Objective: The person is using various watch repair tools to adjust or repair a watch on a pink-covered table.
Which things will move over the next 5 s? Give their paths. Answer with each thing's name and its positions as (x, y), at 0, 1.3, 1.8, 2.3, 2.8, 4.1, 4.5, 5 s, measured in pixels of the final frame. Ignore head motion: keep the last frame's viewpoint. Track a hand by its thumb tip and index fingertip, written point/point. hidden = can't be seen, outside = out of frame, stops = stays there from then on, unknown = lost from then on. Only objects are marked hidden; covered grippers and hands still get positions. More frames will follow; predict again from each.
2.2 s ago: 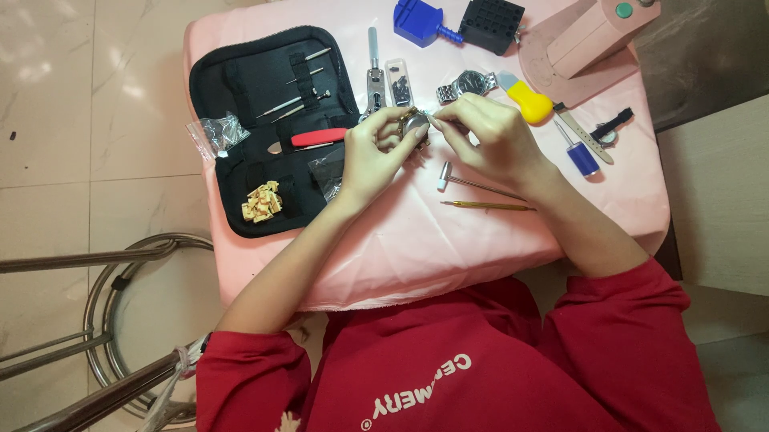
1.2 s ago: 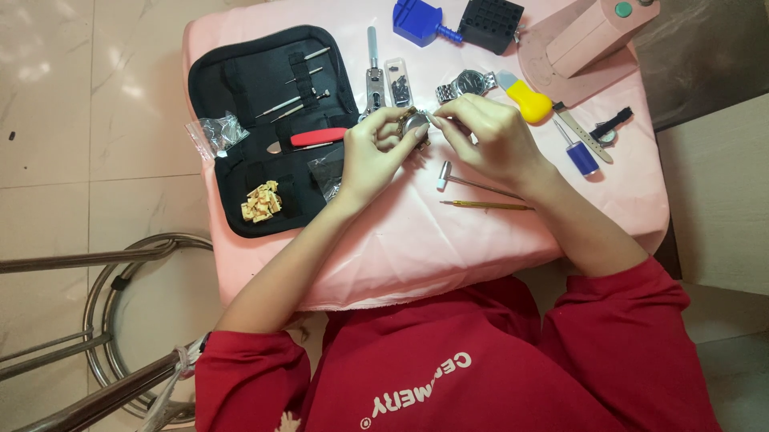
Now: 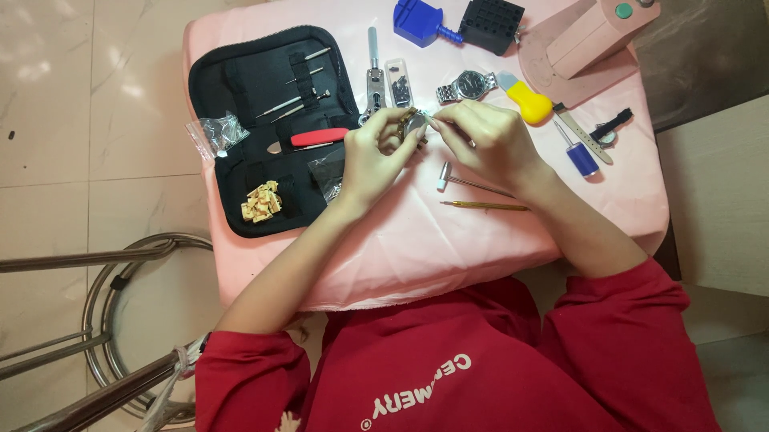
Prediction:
left hand: (420, 129)/(414, 110) (422, 136)/(418, 116) (424, 136)/(420, 120) (423, 140)/(417, 127) stops

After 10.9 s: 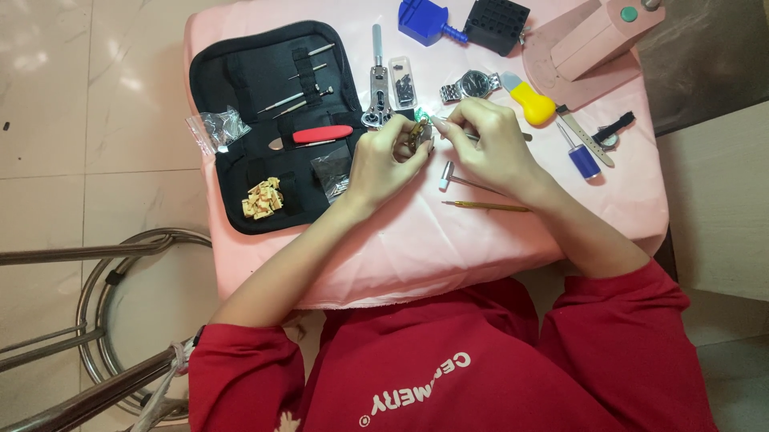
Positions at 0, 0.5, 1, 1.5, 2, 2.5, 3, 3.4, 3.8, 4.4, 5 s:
gold wristwatch: (417, 134) (419, 134) (413, 122) (413, 121) (401, 116) (410, 117) (416, 123) (422, 125) stops
small silver screwdriver: (463, 132) (468, 129) (460, 143) (462, 149) (460, 164) stops
metal tweezers: (484, 128) (484, 128) (484, 128) (484, 128) (484, 128) (485, 116) (556, 54) (598, 57) (597, 81) stops
left hand: (427, 145)/(418, 134) (428, 144)/(420, 132) (416, 127)/(405, 111) (415, 124)/(406, 109) (414, 114)/(410, 111) (422, 121)/(422, 112) (429, 127)/(427, 106) (432, 134)/(420, 119) stops
right hand: (439, 121)/(450, 130) (445, 113)/(451, 131) (453, 134)/(460, 133) (453, 147)/(458, 141) (463, 120)/(473, 111) (468, 111)/(470, 103) (542, 45)/(535, 51) (584, 52)/(590, 51) (563, 75)/(582, 90) (577, 85)/(587, 88) (575, 83)/(586, 87)

